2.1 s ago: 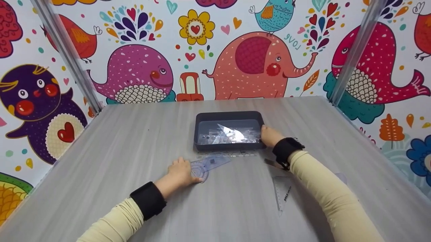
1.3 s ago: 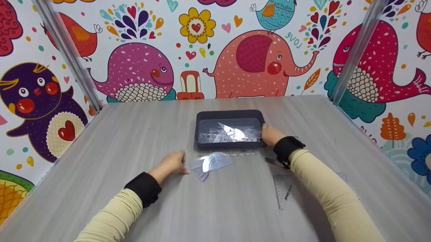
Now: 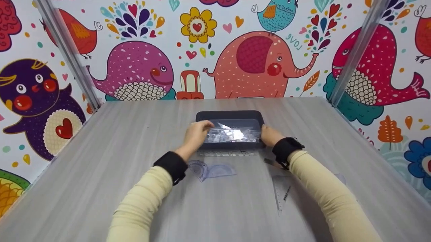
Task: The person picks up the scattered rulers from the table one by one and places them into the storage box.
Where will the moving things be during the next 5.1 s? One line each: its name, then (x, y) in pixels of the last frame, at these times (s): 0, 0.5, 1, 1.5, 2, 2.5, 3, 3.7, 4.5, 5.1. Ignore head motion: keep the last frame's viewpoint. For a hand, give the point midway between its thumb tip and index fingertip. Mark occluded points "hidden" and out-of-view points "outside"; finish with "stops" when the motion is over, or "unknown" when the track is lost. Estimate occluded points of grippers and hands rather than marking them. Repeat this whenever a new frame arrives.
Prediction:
clear plastic ruler: (228, 129) (236, 137) (229, 138) hidden hidden hidden hidden hidden hidden hidden
pale blue protractor: (220, 171) (220, 171) (220, 171) (220, 171) (224, 173) (227, 174) (227, 175) (214, 123) stops
purple-marked protractor: (198, 169) (198, 169) (198, 169) (203, 169) (208, 169) (199, 171) stops
left hand: (210, 131) (222, 142) (209, 144) (206, 177) (211, 179) (218, 177) (217, 175) (212, 122) (193, 130) (195, 135)

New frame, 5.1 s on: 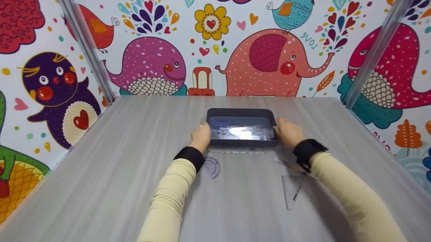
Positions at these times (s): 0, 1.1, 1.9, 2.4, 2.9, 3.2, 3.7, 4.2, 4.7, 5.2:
clear set square with black lettering: (292, 188) (294, 185) (295, 182) (295, 183) (295, 186) (289, 180) (251, 121) (233, 128) (238, 131) hidden
long pinkish straight ruler: (298, 169) (298, 169) (298, 169) (298, 169) (298, 169) (298, 169) (298, 169) (298, 169) (298, 169) (295, 178)
right hand: (276, 128) (288, 175) (288, 182) (293, 178) (295, 180) (296, 175) (267, 126) (240, 132) (260, 129) (304, 183)

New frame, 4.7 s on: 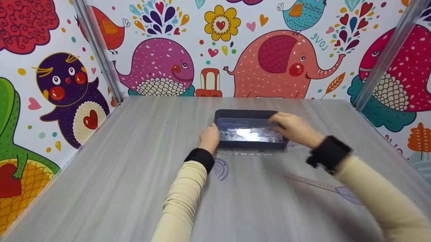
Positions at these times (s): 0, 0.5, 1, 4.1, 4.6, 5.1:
long pinkish straight ruler: (312, 184) (313, 182) (312, 182) (265, 111) (258, 130) (257, 130)
right hand: (271, 131) (316, 187) (308, 186) (249, 116) (242, 135) (296, 124)

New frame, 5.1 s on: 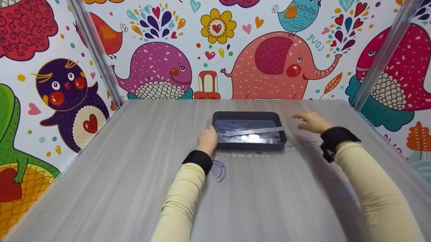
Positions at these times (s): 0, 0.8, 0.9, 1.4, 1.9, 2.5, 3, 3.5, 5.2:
small transparent ruler: (301, 145) (297, 145) (297, 145) (295, 143) (292, 145) (293, 144) (307, 144) (299, 132) hidden
right hand: (293, 125) (293, 150) (292, 150) (290, 150) (290, 150) (293, 153) (314, 151) (299, 137) (344, 187)

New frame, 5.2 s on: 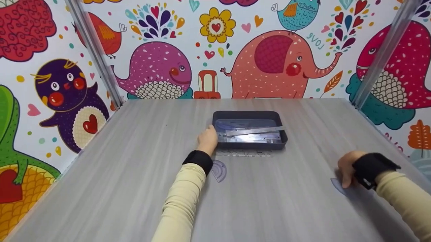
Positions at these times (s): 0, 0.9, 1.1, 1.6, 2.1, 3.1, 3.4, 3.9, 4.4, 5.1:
pale blue protractor: (344, 186) (318, 157) (313, 150) (312, 151) (308, 124) (244, 131) (242, 131) hidden hidden hidden
left hand: (211, 133) (211, 133) (211, 133) (211, 133) (211, 132) (211, 133) (211, 134) (212, 134) (208, 140) (214, 168)

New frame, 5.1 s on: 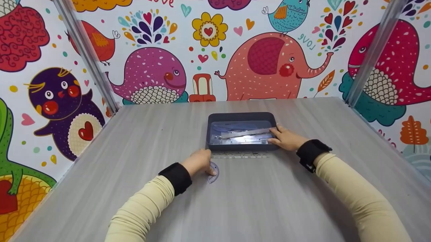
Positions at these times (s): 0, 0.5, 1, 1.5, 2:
purple-marked protractor: (213, 172) (206, 175) (204, 175) (200, 149) hidden
left hand: (211, 170) (209, 173) (202, 178) (200, 155) (229, 128)

